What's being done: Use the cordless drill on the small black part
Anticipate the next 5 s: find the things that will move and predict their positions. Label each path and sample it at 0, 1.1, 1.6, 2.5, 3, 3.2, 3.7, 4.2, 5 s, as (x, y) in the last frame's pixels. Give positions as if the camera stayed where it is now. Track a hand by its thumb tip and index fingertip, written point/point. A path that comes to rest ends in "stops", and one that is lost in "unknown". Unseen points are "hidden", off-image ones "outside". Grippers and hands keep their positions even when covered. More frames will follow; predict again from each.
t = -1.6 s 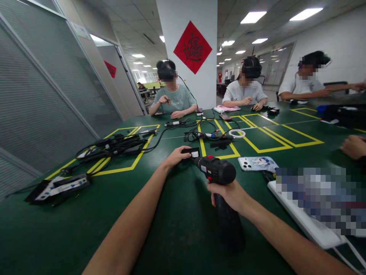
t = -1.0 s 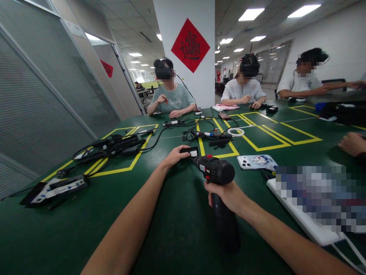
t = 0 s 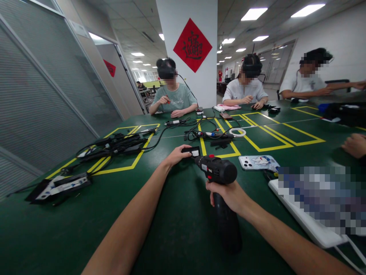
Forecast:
black and red cordless drill: (220, 173) (220, 173) (219, 173) (220, 172) (220, 173) (220, 174) (209, 187) (191, 211) (192, 210)
left hand: (191, 154)/(192, 148) (191, 154)/(192, 147) (191, 154)/(192, 147) (191, 154)/(192, 147) (191, 154)/(192, 147) (191, 155)/(192, 147) (191, 154)/(191, 145) (192, 160)/(194, 150) (198, 149)/(197, 141)
right hand: (208, 187)/(206, 188) (209, 186)/(207, 187) (208, 187)/(208, 188) (208, 187)/(207, 188) (209, 187)/(208, 187) (209, 186)/(208, 188) (206, 199)/(205, 168) (200, 232)/(197, 184) (193, 183)/(205, 160)

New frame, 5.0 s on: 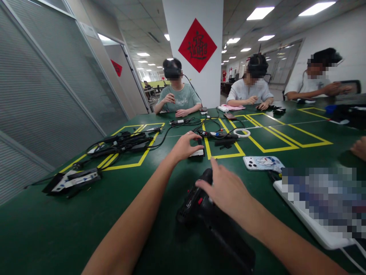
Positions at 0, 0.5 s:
left hand: (204, 148)/(203, 140) (215, 168)/(217, 152)
right hand: (200, 180)/(210, 159) (216, 146)/(212, 150)

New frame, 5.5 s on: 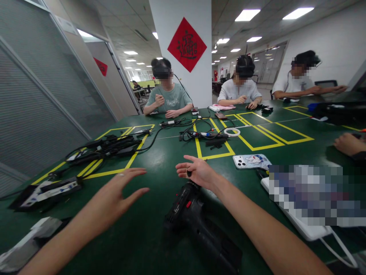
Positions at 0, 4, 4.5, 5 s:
right hand: (188, 172)/(185, 156) (193, 166)/(189, 160) (192, 167)/(189, 161) (191, 229)/(189, 189)

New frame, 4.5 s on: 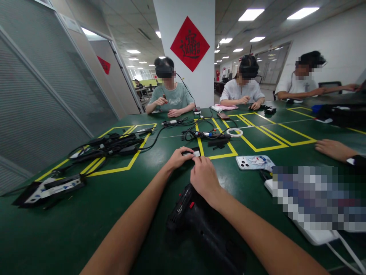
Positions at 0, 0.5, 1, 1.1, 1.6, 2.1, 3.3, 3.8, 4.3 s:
black and red cordless drill: (189, 209) (186, 206) (222, 170) (224, 165) (233, 167) (230, 170) (225, 171) (223, 170) (221, 170)
right hand: (195, 167)/(192, 161) (194, 230)/(192, 190) (210, 184)/(209, 169) (211, 174)/(209, 174) (220, 175)/(216, 175) (218, 180)/(213, 179) (213, 183)/(210, 183) unknown

